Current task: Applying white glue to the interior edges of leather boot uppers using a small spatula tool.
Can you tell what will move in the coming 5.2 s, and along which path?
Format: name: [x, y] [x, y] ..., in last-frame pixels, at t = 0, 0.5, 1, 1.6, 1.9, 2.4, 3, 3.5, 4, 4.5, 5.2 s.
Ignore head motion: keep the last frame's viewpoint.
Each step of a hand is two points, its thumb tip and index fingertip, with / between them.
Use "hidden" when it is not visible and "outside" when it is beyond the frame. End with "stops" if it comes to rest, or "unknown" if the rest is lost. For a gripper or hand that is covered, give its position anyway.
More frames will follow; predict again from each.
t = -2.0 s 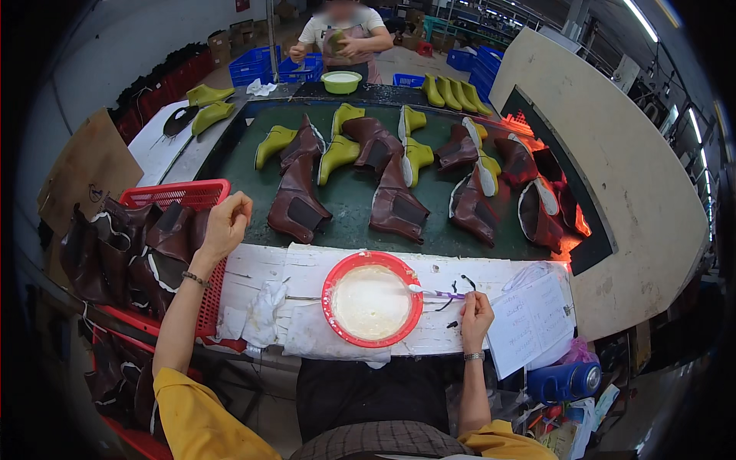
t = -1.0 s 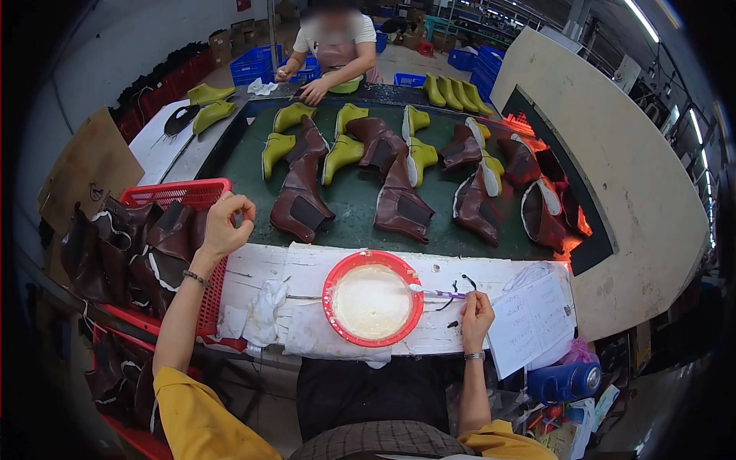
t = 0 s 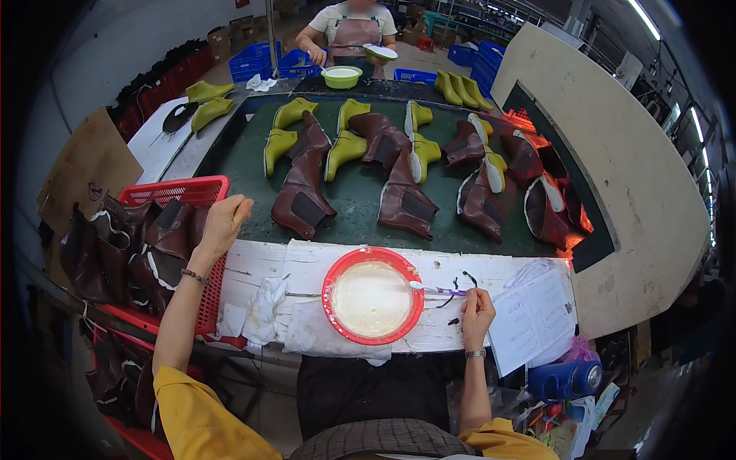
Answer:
left hand: [248, 202]/[244, 213] [246, 209]/[254, 207] [236, 214]/[246, 219] [245, 207]/[256, 205] [252, 211]/[254, 205] [233, 208]/[227, 238] [231, 391]/[229, 291] [220, 392]/[214, 300] [184, 357]/[195, 288] [240, 386]/[226, 308] [181, 356]/[187, 289]
right hand: [471, 291]/[467, 295] [472, 291]/[467, 295] [471, 291]/[467, 295] [471, 291]/[467, 295] [470, 292]/[466, 296] [491, 294]/[487, 294] [290, 405]/[261, 377] [291, 435]/[273, 411] [278, 457]/[257, 441] [278, 446]/[255, 383] [267, 427]/[246, 406]

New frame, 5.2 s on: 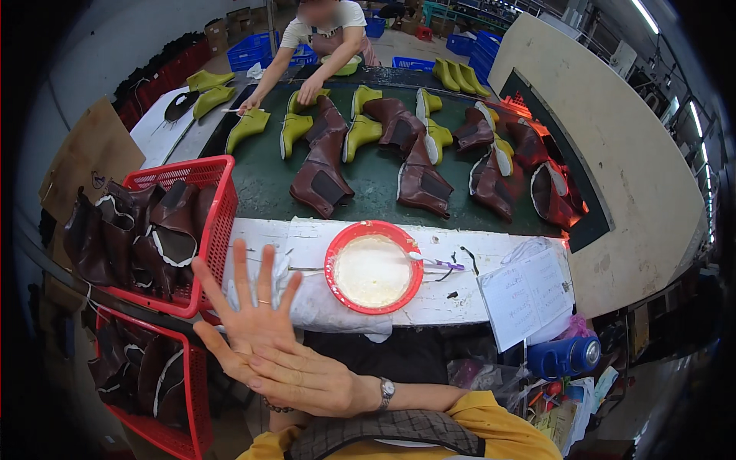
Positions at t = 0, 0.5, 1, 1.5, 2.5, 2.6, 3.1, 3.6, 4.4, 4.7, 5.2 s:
purple and white toothbrush: [436, 262] [436, 262] [436, 262] [436, 262] [465, 251] [475, 254] [470, 247] [482, 251] [409, 270] [402, 257] [368, 271]
brown leather boot upper: [175, 221] [175, 221] [175, 221] [175, 221] [175, 221] [175, 221] [151, 198] [144, 160] [277, 282] [287, 305] [282, 292]
left hand: [191, 324]/[199, 259] [161, 381]/[166, 289] [190, 411]/[157, 335] [322, 366]/[274, 280] [250, 281]/[250, 268] [205, 263]/[204, 245] [118, 180]/[125, 158] [91, 169]/[83, 147] [278, 266]/[268, 244] [283, 286]/[280, 269] [271, 272]/[264, 250]
right hand: [275, 397]/[255, 374] [245, 397]/[236, 380] [265, 433]/[233, 356] [318, 369]/[293, 307] [454, 246]/[449, 239] [463, 247]/[456, 241] [467, 245]/[456, 240] [473, 253]/[462, 245] [417, 271]/[418, 266] [413, 260]/[410, 251] [375, 278]/[374, 266]

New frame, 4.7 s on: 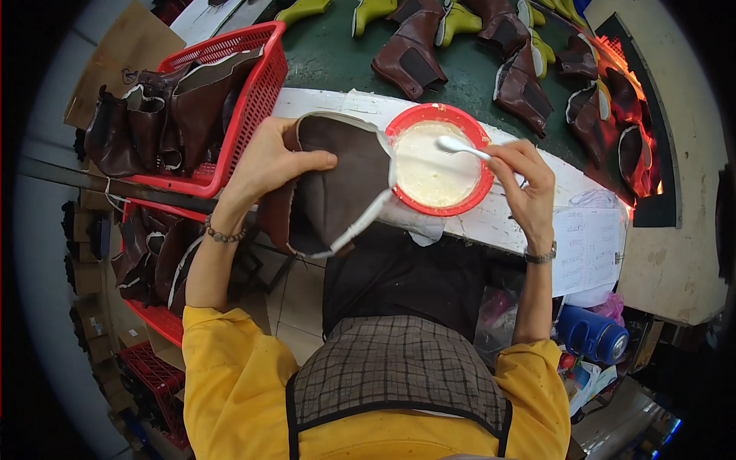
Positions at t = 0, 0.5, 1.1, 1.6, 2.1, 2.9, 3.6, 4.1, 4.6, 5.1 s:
purple and white toothbrush: [478, 154] [437, 159] [418, 123] [478, 168] [486, 165] [458, 135] [465, 129] [454, 165] [451, 150] [412, 212]
brown leather boot upper: [330, 184] [325, 167] [332, 195] [325, 144] [324, 145] [362, 168] [351, 127] [343, 104] [316, 111] [263, 124]
left hand: [329, 161]/[330, 141] [315, 140]/[311, 114] [326, 166]/[332, 143] [332, 195]/[293, 116] [322, 204]/[293, 139] [323, 250]/[299, 163] [342, 228]/[287, 135] [343, 199]/[282, 124] [336, 213]/[289, 136] [340, 175]/[278, 111]
right hand: [491, 160]/[490, 149] [445, 169]/[447, 154] [442, 135]/[441, 126] [487, 170]/[491, 168] [495, 175]/[499, 171] [465, 142]/[468, 132] [473, 140]/[480, 126] [461, 176]/[465, 164] [462, 159]/[468, 143] [420, 220]/[428, 200]

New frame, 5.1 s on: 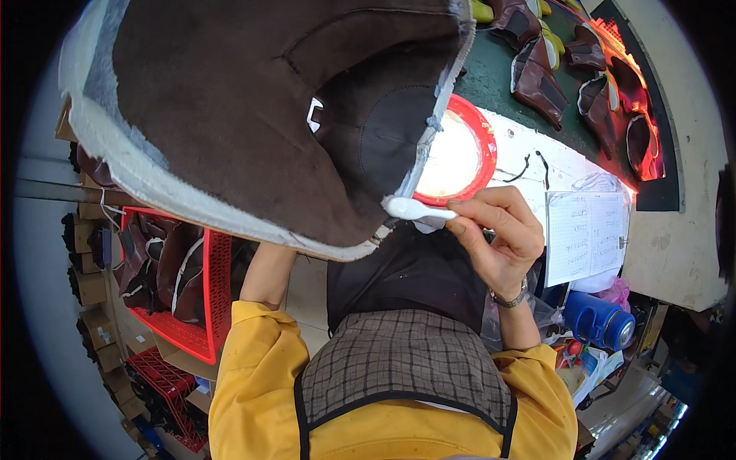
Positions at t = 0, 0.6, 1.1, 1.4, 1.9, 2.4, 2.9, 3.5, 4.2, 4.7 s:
purple and white toothbrush: [443, 214] [477, 154] [467, 152] [441, 133] [487, 123] [515, 135] [513, 138] [510, 124] [513, 134] [461, 144]
brown leather boot upper: [270, 121] [311, 165] [332, 178] [373, 212] [327, 144] outside outside outside stops
brown leather boot upper: [139, 259] [139, 259] [139, 259] [139, 259] [139, 259] [139, 259] [139, 259] [137, 277] [89, 297] [291, 108]
left hand: [353, 170]/[286, 105] [259, 235]/[256, 174] [291, 202]/[301, 150] [319, 178]/[334, 150] [251, 176]/[302, 119] [315, 4]/outside [337, 6]/outside [130, 262]/[127, 280] [92, 337]/[77, 323] [296, 164]/[306, 136]
right hand: [448, 220]/[457, 201] [487, 153]/[490, 151] [480, 157]/[479, 145] [460, 141]/[457, 126] [496, 136]/[491, 125] [513, 148]/[508, 146] [513, 148]/[508, 145] [512, 133]/[505, 135] [521, 145]/[519, 136] [472, 147]/[473, 142]

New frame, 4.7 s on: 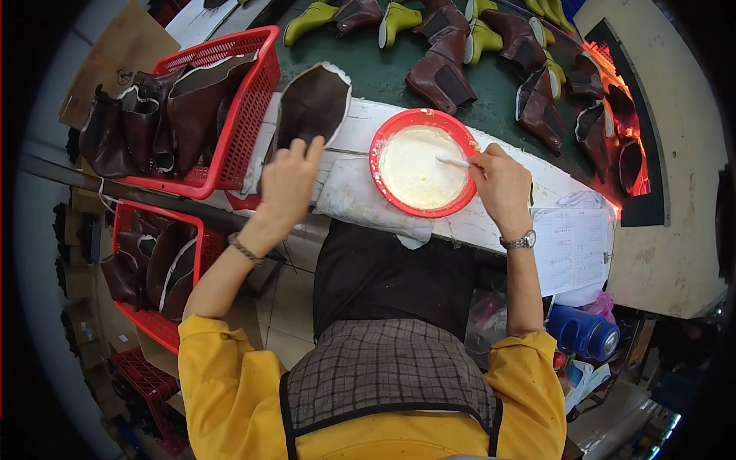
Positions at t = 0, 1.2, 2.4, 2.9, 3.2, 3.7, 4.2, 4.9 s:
purple and white toothbrush: [465, 164] [435, 148] [464, 161] [453, 167] [447, 171] [455, 160] [441, 140] [385, 147]
brown leather boot upper: [308, 115] [330, 174] [341, 136] [355, 121] [353, 96] [347, 96] [321, 172] [378, 232]
left hand: [308, 169]/[320, 143] [335, 152]/[339, 136] [309, 205]/[298, 126] [338, 209]/[276, 121] [339, 174]/[268, 109] [316, 169]/[278, 95] [257, 238]/[277, 197] [308, 229]/[327, 200]
right hand: [475, 168]/[476, 163] [443, 160]/[446, 146] [477, 171]/[479, 164] [463, 169]/[468, 156] [457, 179]/[463, 163] [466, 171]/[469, 168] [458, 152]/[463, 145] [406, 148]/[406, 134]

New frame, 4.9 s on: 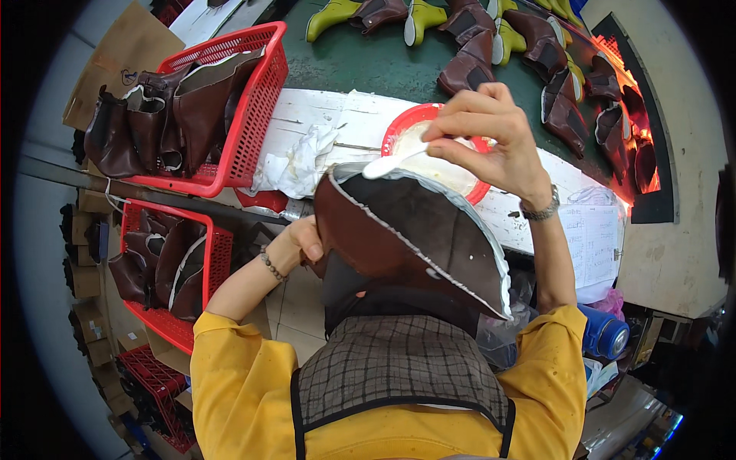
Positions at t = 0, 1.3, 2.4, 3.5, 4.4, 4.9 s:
purple and white toothbrush: [414, 152] [519, 142] [468, 166] [447, 137] [451, 124] [488, 158]
brown leather boot upper: [403, 236] [352, 46] stops
brown leather boot upper: [209, 101] [209, 101] [318, 132] [351, 201] [346, 203] [318, 140]
left hand: [328, 233]/[345, 201] [326, 62]/[328, 66] [292, 184]/[299, 151] [314, 166]/[325, 128] [310, 170]/[325, 130] [325, 196]/[283, 123]
right hand: [436, 153]/[437, 139] [517, 153]/[509, 152] [477, 170]/[480, 169] [459, 147]/[461, 133] [464, 138]/[462, 129] [496, 171]/[499, 169]

